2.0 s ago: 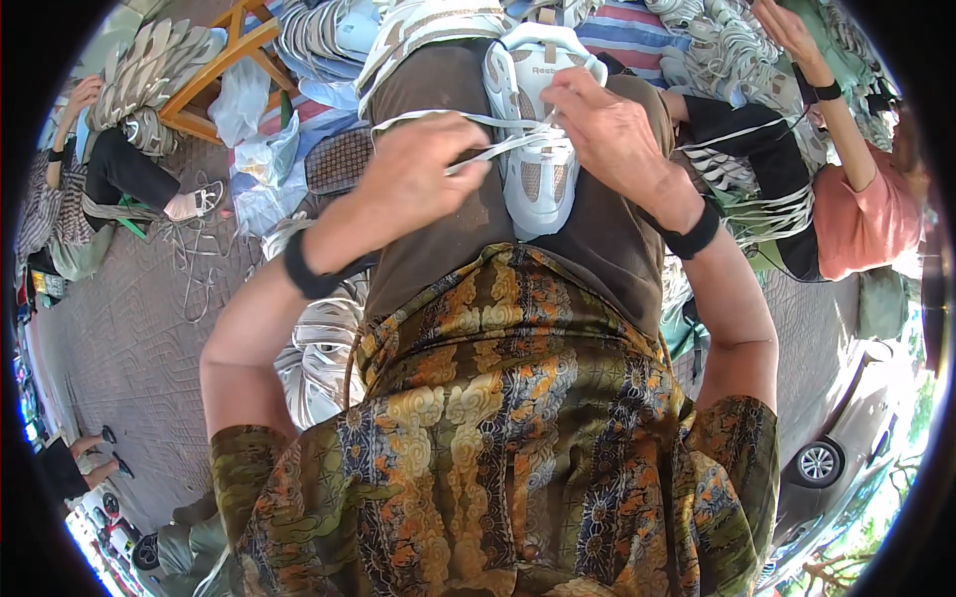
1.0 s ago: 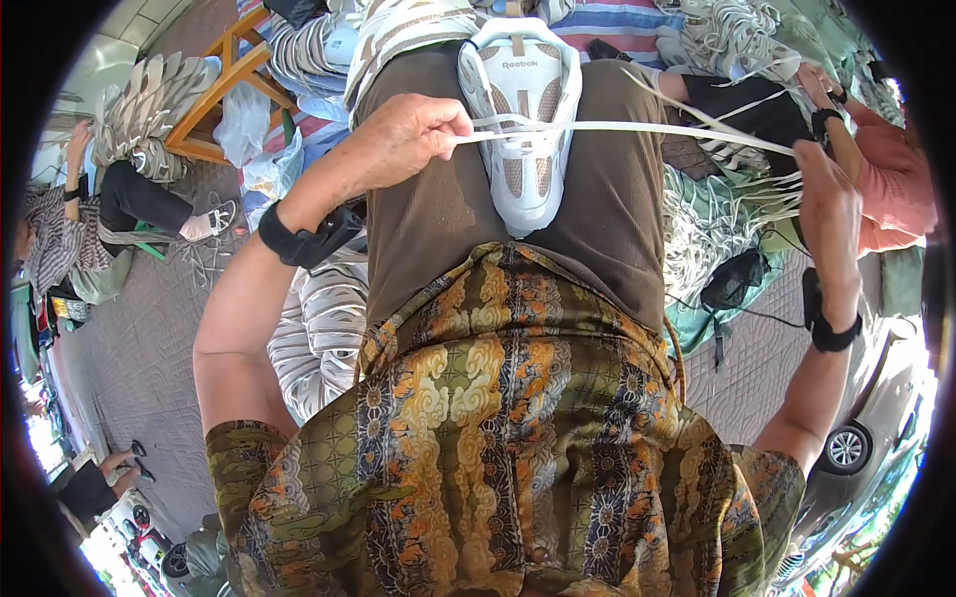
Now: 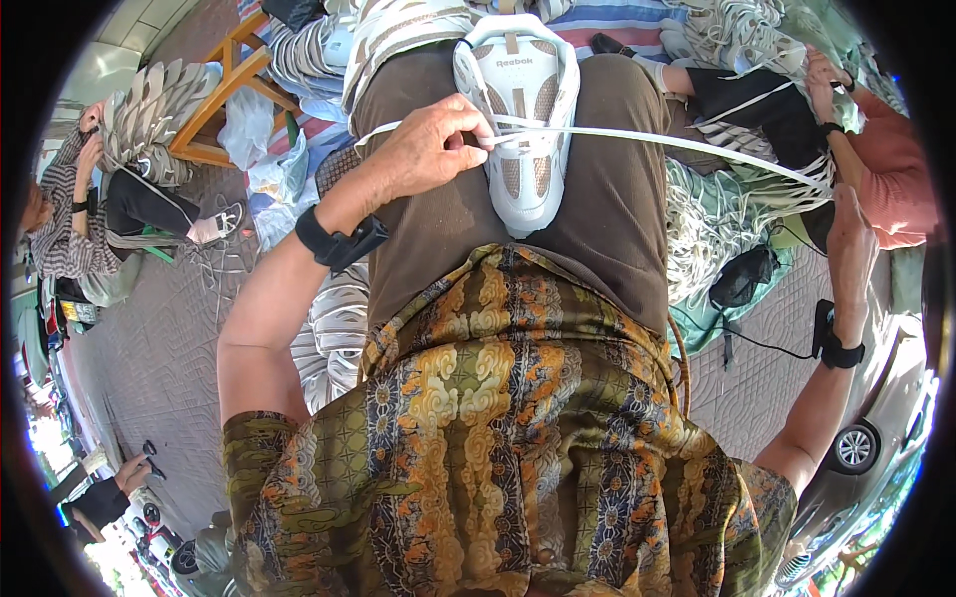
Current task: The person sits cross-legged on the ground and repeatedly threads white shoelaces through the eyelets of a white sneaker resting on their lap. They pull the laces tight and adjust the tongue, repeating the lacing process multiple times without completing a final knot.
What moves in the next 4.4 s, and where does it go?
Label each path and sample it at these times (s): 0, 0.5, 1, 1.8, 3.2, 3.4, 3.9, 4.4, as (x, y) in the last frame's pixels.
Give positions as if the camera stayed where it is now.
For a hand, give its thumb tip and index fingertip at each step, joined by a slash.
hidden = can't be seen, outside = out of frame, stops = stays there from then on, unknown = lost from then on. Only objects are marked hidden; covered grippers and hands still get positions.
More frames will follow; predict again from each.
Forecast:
left hand: (480, 158)/(480, 143) (473, 131)/(470, 112) (457, 130)/(461, 114) (417, 119)/(427, 109) (221, 222)/(220, 215) (188, 255)/(184, 241) (183, 289)/(177, 279) (194, 305)/(195, 305)
right hand: (838, 194)/(837, 183) (821, 121)/(822, 122) (623, 150)/(615, 123) (651, 95)/(646, 81) (830, 256)/(829, 249) (841, 307)/(840, 300) (835, 345)/(839, 335) (716, 179)/(709, 171)

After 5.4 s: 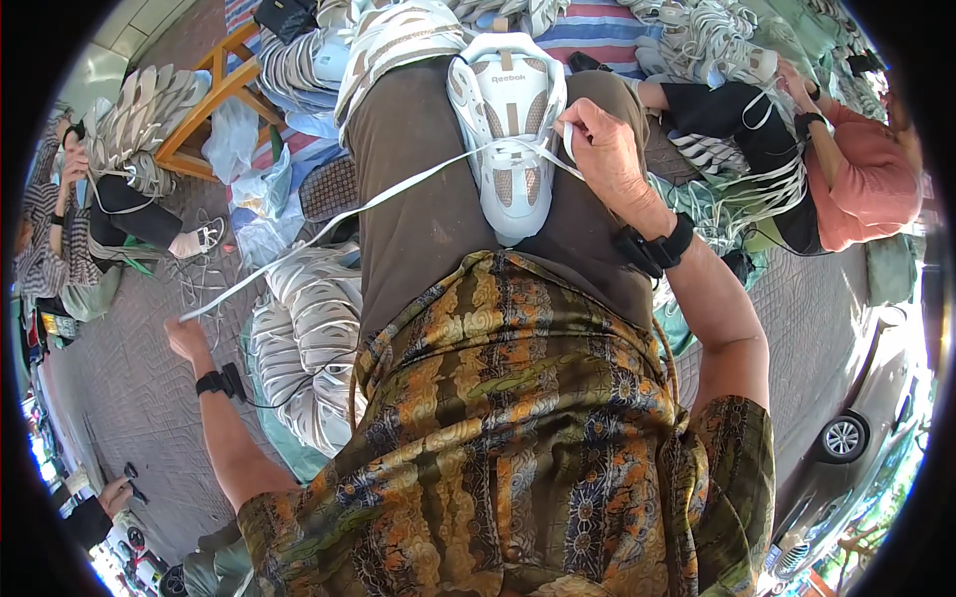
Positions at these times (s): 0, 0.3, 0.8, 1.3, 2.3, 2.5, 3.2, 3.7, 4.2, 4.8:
white shoelace: (509, 146) (516, 146) (513, 146) (513, 147) (517, 148) (518, 147) (519, 150) (531, 151) (571, 293) (537, 145)
left hand: (187, 313)/(182, 312) (243, 215)/(239, 212) (466, 129)/(475, 115) (459, 129)/(469, 114) (467, 132)/(491, 115) (463, 116)/(489, 100) (491, 126)/(491, 121) (502, 147)/(520, 127) (603, 418)/(612, 399) unknown
right hand: (578, 125)/(572, 118) (579, 130)/(573, 127) (573, 129)/(565, 126) (574, 129)/(564, 125) (577, 125)/(567, 122) (588, 100)/(577, 90) (551, 125)/(550, 122) (521, 96)/(528, 97) (110, 304)/(136, 310) (571, 206)/(572, 186)

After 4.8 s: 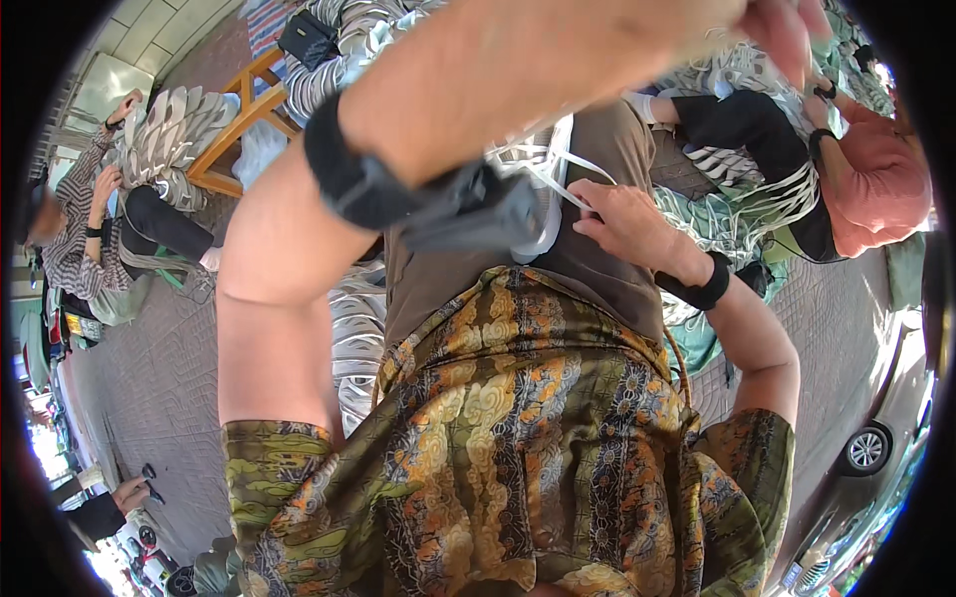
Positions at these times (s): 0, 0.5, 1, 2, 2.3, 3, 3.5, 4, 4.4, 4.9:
white shoelace: (541, 164) (529, 157) (527, 151) (507, 156) (515, 154) (522, 150) (526, 151) (533, 149) (538, 150) (529, 152)
left hand: outside (476, 155)/(469, 145) (453, 143)/(457, 154) (305, 146)/(309, 137) (422, 168)/(424, 157) (470, 148)/(474, 139) (476, 166)/(488, 152) (498, 146)/(498, 137) (509, 154)/(521, 149) (481, 143)/(490, 127)
right hand: (582, 223)/(583, 203) (628, 152)/(626, 147) (637, 114)/(619, 109) (570, 155)/(569, 147) (565, 134)/(559, 123) (601, 123)/(606, 123) (769, 151)/(763, 135) (805, 144)/(796, 125) (827, 163)/(817, 137) (816, 136)/(817, 134)

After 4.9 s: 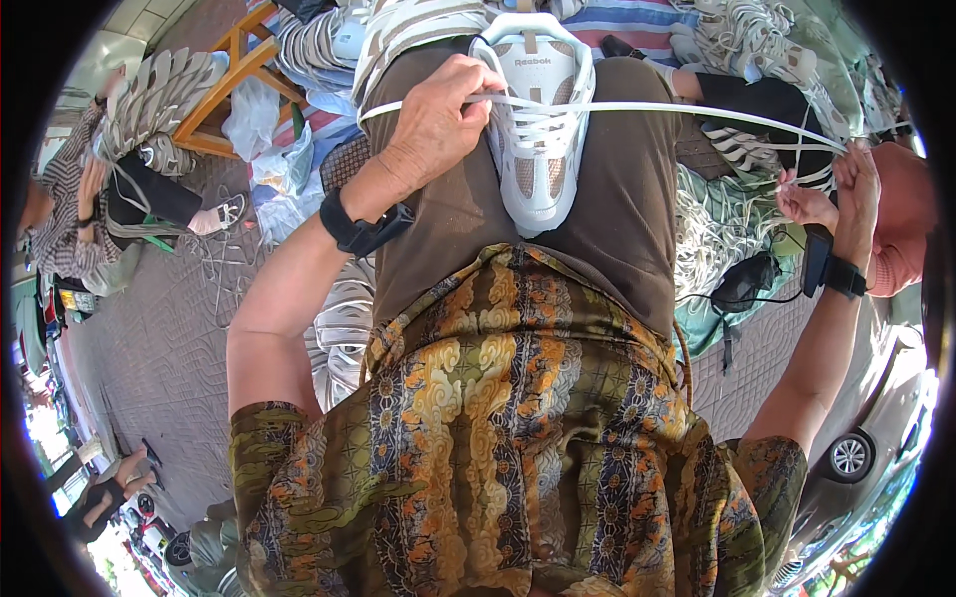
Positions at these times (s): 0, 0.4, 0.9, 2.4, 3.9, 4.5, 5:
left hand: (487, 103)/(498, 85) (474, 109)/(486, 93) (474, 112)/(485, 97) (484, 114)/(500, 99) (469, 112)/(480, 105) (378, 131)/(383, 126) (435, 121)/(448, 94)
right hand: (848, 140)/(849, 138) (767, 103)/(769, 93) (566, 128)/(568, 116) (560, 136)/(569, 131) (578, 120)/(573, 122) (596, 90)/(588, 88) (591, 108)/(583, 97)

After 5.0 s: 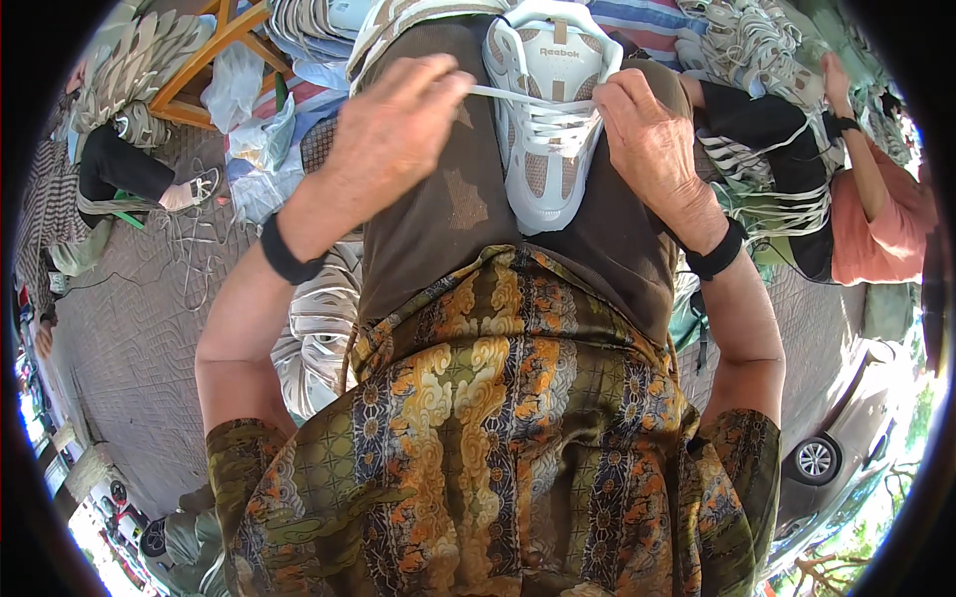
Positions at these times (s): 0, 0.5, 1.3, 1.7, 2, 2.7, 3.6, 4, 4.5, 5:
left hand: (442, 105)/(461, 76) (475, 93)/(495, 75) (205, 185)/(207, 177) (153, 244)/(152, 238) (158, 254)/(158, 254) (174, 262)/(173, 256) (463, 82)/(481, 71) (504, 85)/(509, 80) (503, 93)/(506, 78) (506, 94)/(516, 83)
right hand: (607, 109)/(602, 96) (629, 120)/(629, 110) (783, 233)/(783, 231) (808, 310)/(807, 312) (804, 325)/(804, 328) (664, 151)/(654, 139) (616, 111)/(612, 106) (617, 113)/(607, 103) (615, 110)/(608, 103) (615, 108)/(607, 89)

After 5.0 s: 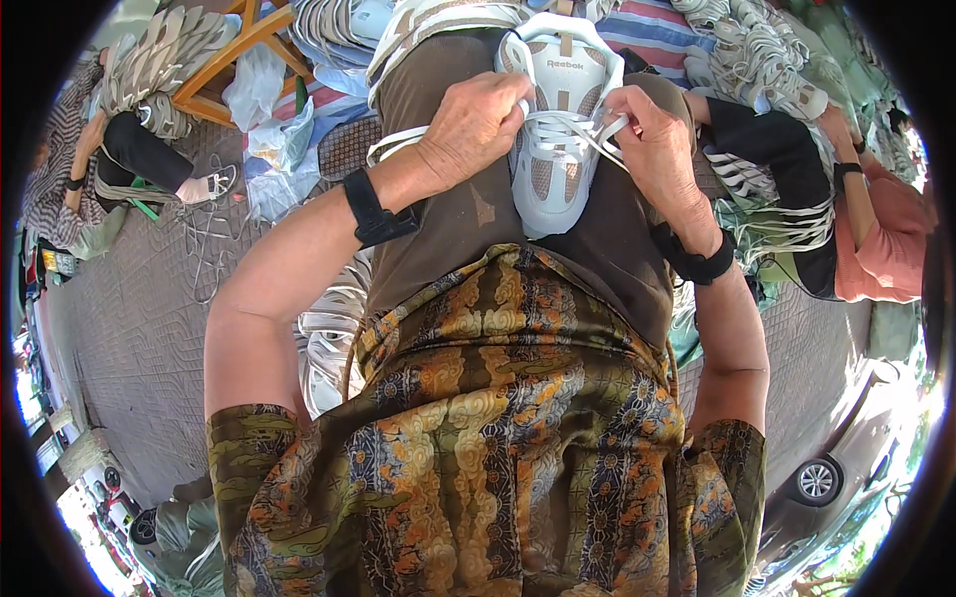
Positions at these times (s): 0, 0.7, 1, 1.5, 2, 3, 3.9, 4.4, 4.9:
left hand: (517, 103)/(526, 93) (542, 103)/(539, 99) (526, 96)/(539, 92) (532, 97)/(537, 92) (589, 276)/(603, 264) (582, 4)/outside (407, 69)/(415, 66) (270, 107)/(269, 105) (502, 143)/(498, 122)
right hand: (620, 119)/(612, 101) (602, 108)/(591, 101) (618, 100)/(602, 103) (583, 99)/(588, 100) (518, 69)/(525, 71) (619, 185)/(620, 178) (666, 135)/(637, 144) (600, 119)/(585, 114) (601, 118)/(596, 101)

